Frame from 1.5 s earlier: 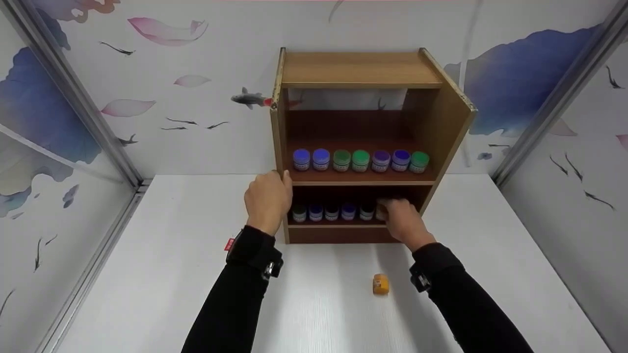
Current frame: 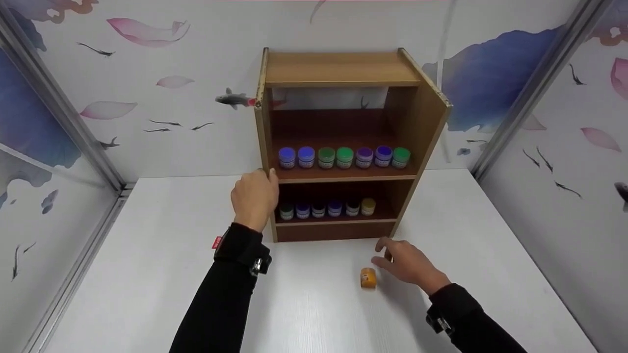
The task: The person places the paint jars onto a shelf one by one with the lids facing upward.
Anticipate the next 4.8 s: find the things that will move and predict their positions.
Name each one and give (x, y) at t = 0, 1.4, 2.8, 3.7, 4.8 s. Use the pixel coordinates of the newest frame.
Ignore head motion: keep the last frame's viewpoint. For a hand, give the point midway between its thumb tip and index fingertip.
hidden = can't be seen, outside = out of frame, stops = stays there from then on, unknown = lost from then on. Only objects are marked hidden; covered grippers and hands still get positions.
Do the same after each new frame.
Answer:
orange paint jar: (368, 277) (368, 269) (375, 261) (376, 255) (386, 227)
right hand: (378, 257) (368, 271) (373, 263) (375, 254) (386, 227)

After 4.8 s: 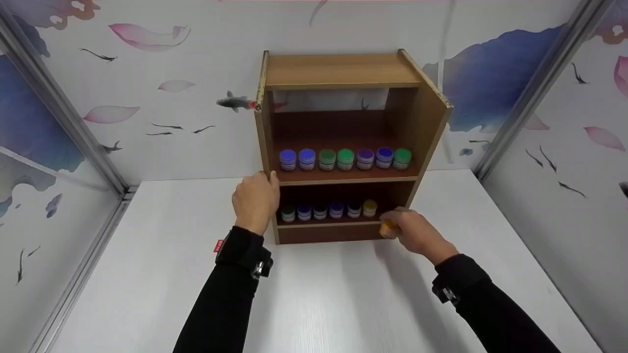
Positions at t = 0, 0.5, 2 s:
orange paint jar: (388, 228) (387, 212) (383, 208)
right hand: (388, 228) (389, 215) (391, 214)

